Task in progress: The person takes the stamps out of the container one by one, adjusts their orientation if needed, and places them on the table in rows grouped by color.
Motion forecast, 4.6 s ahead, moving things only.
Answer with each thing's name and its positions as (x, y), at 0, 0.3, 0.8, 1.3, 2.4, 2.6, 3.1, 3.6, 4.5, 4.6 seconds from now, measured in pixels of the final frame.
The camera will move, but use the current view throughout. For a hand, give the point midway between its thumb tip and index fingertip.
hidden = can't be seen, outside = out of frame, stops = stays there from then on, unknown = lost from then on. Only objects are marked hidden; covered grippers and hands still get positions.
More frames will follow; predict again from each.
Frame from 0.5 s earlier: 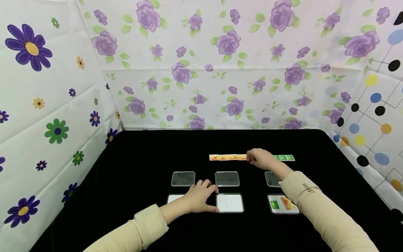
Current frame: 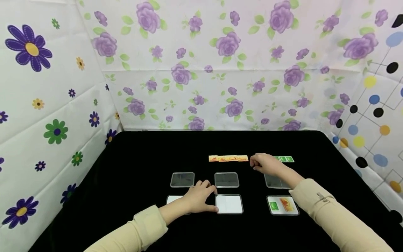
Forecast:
left hand: (215, 200) (215, 199) (216, 197) (219, 194) (250, 195) (256, 196) (268, 199) (271, 202) stops
right hand: (250, 166) (252, 173) (257, 181) (265, 186) (276, 196) (278, 198) (280, 201) stops

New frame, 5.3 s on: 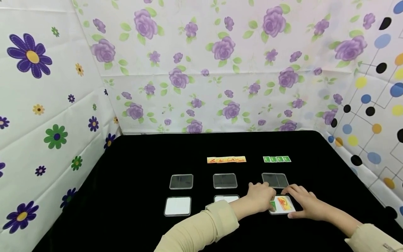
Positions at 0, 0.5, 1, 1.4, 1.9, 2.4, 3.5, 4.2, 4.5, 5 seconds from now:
green postage stamp: (273, 206) (273, 204) (270, 198) (268, 191) (264, 181) (260, 173) (258, 164) (258, 159) (261, 159) (260, 157)
left hand: (269, 203) (269, 199) (267, 192) (264, 184) (259, 174) (255, 167) (252, 159) (252, 154) stops

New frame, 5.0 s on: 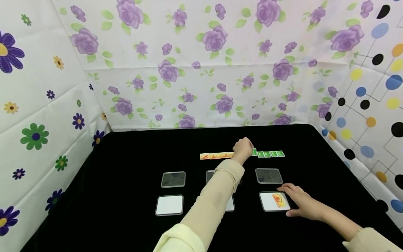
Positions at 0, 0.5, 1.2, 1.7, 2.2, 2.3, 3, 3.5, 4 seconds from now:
left hand: (248, 148) (248, 149) (249, 152) (253, 154) (252, 152) (252, 151) (252, 153) (252, 156) (262, 168)

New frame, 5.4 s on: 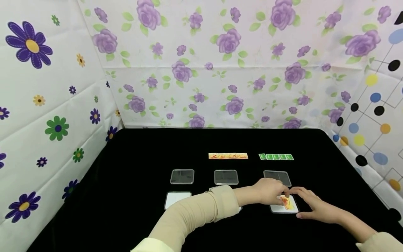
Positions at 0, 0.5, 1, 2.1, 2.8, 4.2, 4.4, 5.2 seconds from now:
orange and yellow postage stamp: (287, 202) (287, 203) (287, 202) (286, 203) (285, 201) (257, 185) (244, 178) (207, 167)
left hand: (282, 200) (284, 204) (282, 205) (283, 203) (282, 200) (254, 180) (242, 173) (205, 162)

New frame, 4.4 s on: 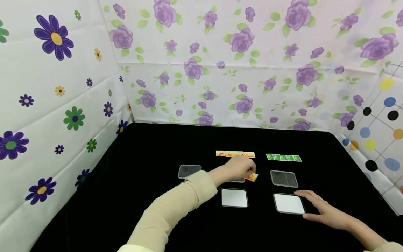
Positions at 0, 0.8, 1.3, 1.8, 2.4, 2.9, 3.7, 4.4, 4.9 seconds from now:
orange and yellow postage stamp: (251, 176) (214, 164) (206, 160) (206, 157) (210, 155) (211, 155) (212, 153) (212, 153) hidden
left hand: (249, 171) (212, 159) (203, 155) (202, 153) (207, 151) stops

